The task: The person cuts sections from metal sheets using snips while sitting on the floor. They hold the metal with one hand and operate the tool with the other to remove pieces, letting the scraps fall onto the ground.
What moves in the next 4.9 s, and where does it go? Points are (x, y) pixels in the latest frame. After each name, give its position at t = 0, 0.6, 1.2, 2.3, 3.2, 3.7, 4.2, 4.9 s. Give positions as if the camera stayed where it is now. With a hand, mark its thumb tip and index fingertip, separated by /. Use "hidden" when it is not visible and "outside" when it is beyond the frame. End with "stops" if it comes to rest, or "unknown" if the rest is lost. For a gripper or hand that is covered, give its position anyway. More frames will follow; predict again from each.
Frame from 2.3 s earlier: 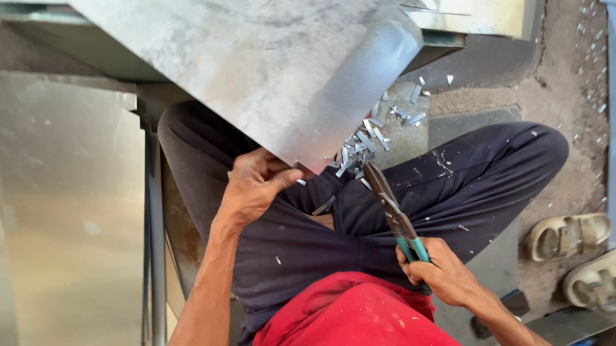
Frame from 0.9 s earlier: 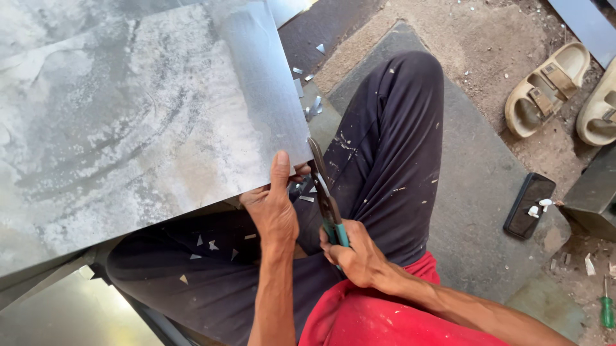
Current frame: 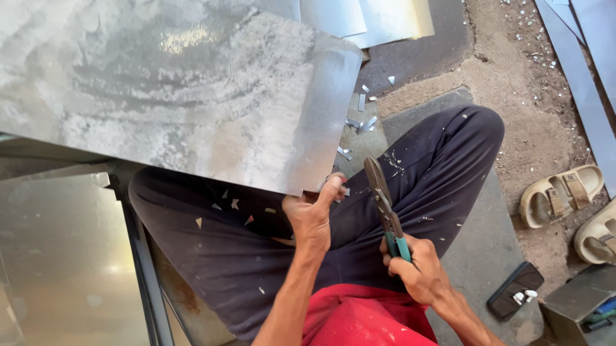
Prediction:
tin snips with teal handles: (387, 211) (337, 203) (305, 197) (307, 205) (305, 203) (303, 212) (271, 194) (363, 210)
galvanized metal sheet with curved streaks: (183, 86) (114, 185) (97, 291) (85, 294) stops
mottled galvanized metal sheet: hidden (54, 70) (54, 70) (54, 70) (81, 43) (203, 72) (178, 84) (143, 97)
left hand: (337, 181)/(329, 172) (5, 251)/(15, 273) (133, 312)/(123, 309) (108, 314)/(95, 312) outside (181, 230)/(177, 219) (174, 238)/(159, 244) (104, 191)/(140, 196)
right hand: (396, 261)/(387, 253) (354, 255)/(342, 248) (333, 243)/(320, 237) (328, 242)/(318, 238) (330, 246)/(321, 243) (335, 239)/(323, 230) (311, 206)/(299, 199) (386, 258)/(380, 256)

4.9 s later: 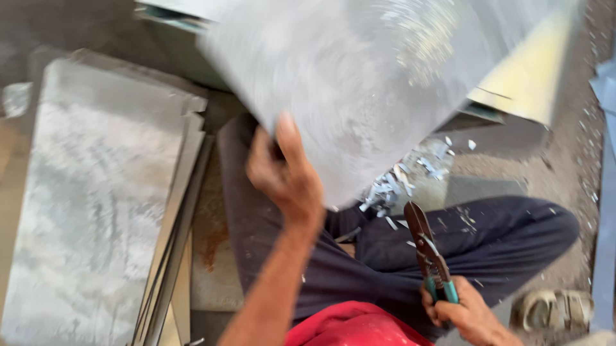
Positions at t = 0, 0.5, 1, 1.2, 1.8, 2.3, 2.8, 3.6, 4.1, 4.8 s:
tin snips with teal handles: (429, 255) (416, 255) (414, 251) (411, 252) (441, 276) (457, 261) (435, 271) (387, 247) (383, 242) (409, 268)
mottled galvanized metal sheet: (375, 67) (442, 123) (444, 129) (442, 130) (457, 108) (432, 120) (404, 109) (379, 122) (373, 123) (380, 115)
left hand: (287, 127)/(301, 146) (371, 182)/(374, 177) (404, 187)/(405, 185) (405, 189)/(404, 187) (439, 139)/(428, 175) (479, 195)/(477, 192) (445, 186)/(440, 179) (360, 205)/(327, 155) (359, 209)/(330, 159) (349, 197)/(354, 173)
right hand: (437, 309)/(429, 304) (434, 322)/(411, 299) (413, 309)/(404, 290) (411, 303)/(404, 287) (441, 334)/(425, 309) (451, 313)/(436, 294) (445, 334)/(428, 320) (415, 305)/(378, 249) (400, 285)/(390, 272) (428, 316)/(427, 313)

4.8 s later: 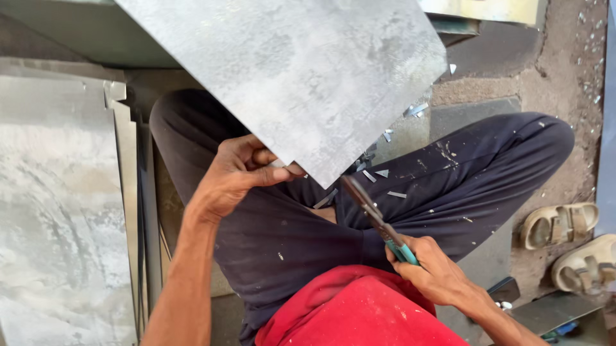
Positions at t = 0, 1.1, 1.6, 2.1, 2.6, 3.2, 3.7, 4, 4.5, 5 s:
tin snips with teal handles: (378, 221) (430, 216) (438, 231) (423, 199) (429, 199) (408, 199) (402, 191) (414, 231) (417, 226) (387, 224)
mottled galvanized metal sheet: (298, 67) (304, 12) (380, 24) (404, 28) (400, 27) (356, 17) (352, 18) (321, 18) (299, 20) (294, 46)
left hand: (286, 170)/(289, 141) (376, 159)/(353, 131) (430, 167)/(425, 159) (446, 152)/(443, 152) (443, 150)/(441, 147) (427, 143)/(412, 123) (434, 143)/(415, 119) (393, 138)/(383, 134) (391, 148)/(382, 132) (320, 163)/(316, 146)
right hand: (401, 265)/(400, 262) (415, 264)/(405, 257) (424, 277)/(404, 246) (404, 245)/(391, 215) (406, 242)/(396, 229) (409, 258)/(388, 222) (396, 245)/(391, 240) (429, 283)/(416, 279) (424, 273)/(407, 264) (416, 273)/(394, 251)

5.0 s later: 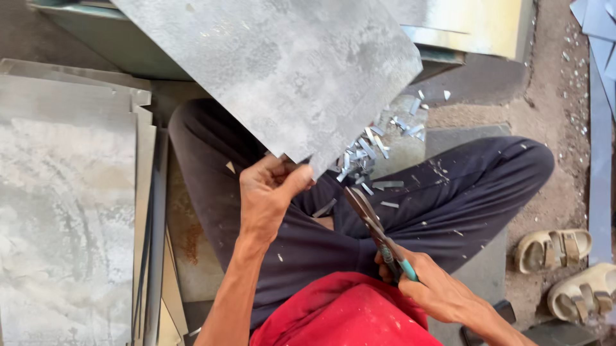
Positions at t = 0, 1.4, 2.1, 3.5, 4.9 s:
tin snips with teal handles: (378, 235) (378, 206) (316, 202) (394, 213) (409, 221)
mottled galvanized metal sheet: (289, 67) outside (311, 46) (319, 65) (356, 60)
left hand: (311, 173)/(308, 157) (311, 76)/(316, 108) (252, 158)/(255, 153) (385, 147)/(386, 145) (412, 157)/(410, 150)
right hand: (405, 284)/(385, 262) (390, 254)/(386, 252) (337, 260)/(320, 239) (386, 268)/(371, 228) (393, 276)/(379, 255)

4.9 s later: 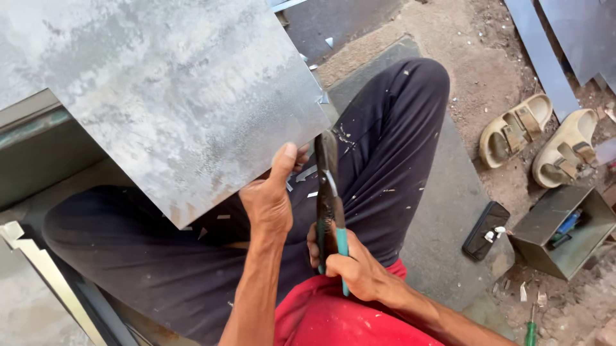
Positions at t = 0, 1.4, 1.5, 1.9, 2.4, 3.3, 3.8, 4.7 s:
tin snips with teal handles: (328, 204) (262, 201) (253, 199) (259, 182) (333, 190) (295, 211) (292, 172) (220, 180)
mottled galvanized metal sheet: (178, 91) (136, 107) (132, 108) (151, 97) (134, 108) (211, 61) (90, 197) (24, 303)
left hand: (292, 149)/(290, 142) (163, 226)/(127, 207) (159, 230)/(125, 209) (175, 221)/(150, 198) (1, 237)/(4, 233) (136, 182)/(142, 173) outside outside
right hand: (333, 265)/(317, 249) (304, 238)/(285, 222) (294, 231)/(275, 218) (297, 202)/(298, 194) (369, 237)/(349, 222) (331, 242)/(330, 239) (325, 212)/(319, 211) (261, 226)/(238, 221)

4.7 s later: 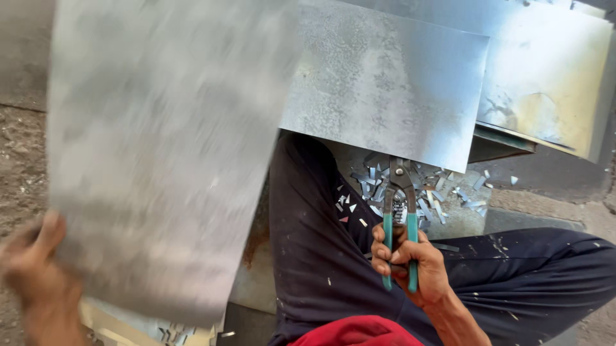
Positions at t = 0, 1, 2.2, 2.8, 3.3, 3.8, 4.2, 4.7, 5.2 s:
tin snips with teal handles: (399, 202) (403, 264) (428, 269) (426, 270) (420, 266) (400, 260) (426, 265) (397, 232) (406, 228)
mottled galvanized metal sheet: (164, 149) (159, 225) stops
galvanized metal sheet with diagonal stain: (380, 85) (377, 103) (396, 128) (425, 134) (418, 133) (372, 126) (348, 132) (332, 134) (344, 135)
left hand: (57, 224)/(59, 223) (303, 183)/(306, 185) (383, 200)/(394, 218) (412, 213)/(406, 206) (410, 213)/(414, 214) (349, 190)/(344, 188) (363, 204)/(356, 193) (339, 203)/(328, 179) (345, 205)/(334, 179)
right hand: (399, 256)/(380, 236) (405, 315)/(393, 302) (418, 326)/(400, 302) (414, 326)/(401, 275) (405, 308)/(398, 291) (422, 307)/(425, 299) (434, 314)/(423, 304) (424, 277)/(407, 258) (434, 263)/(429, 259)

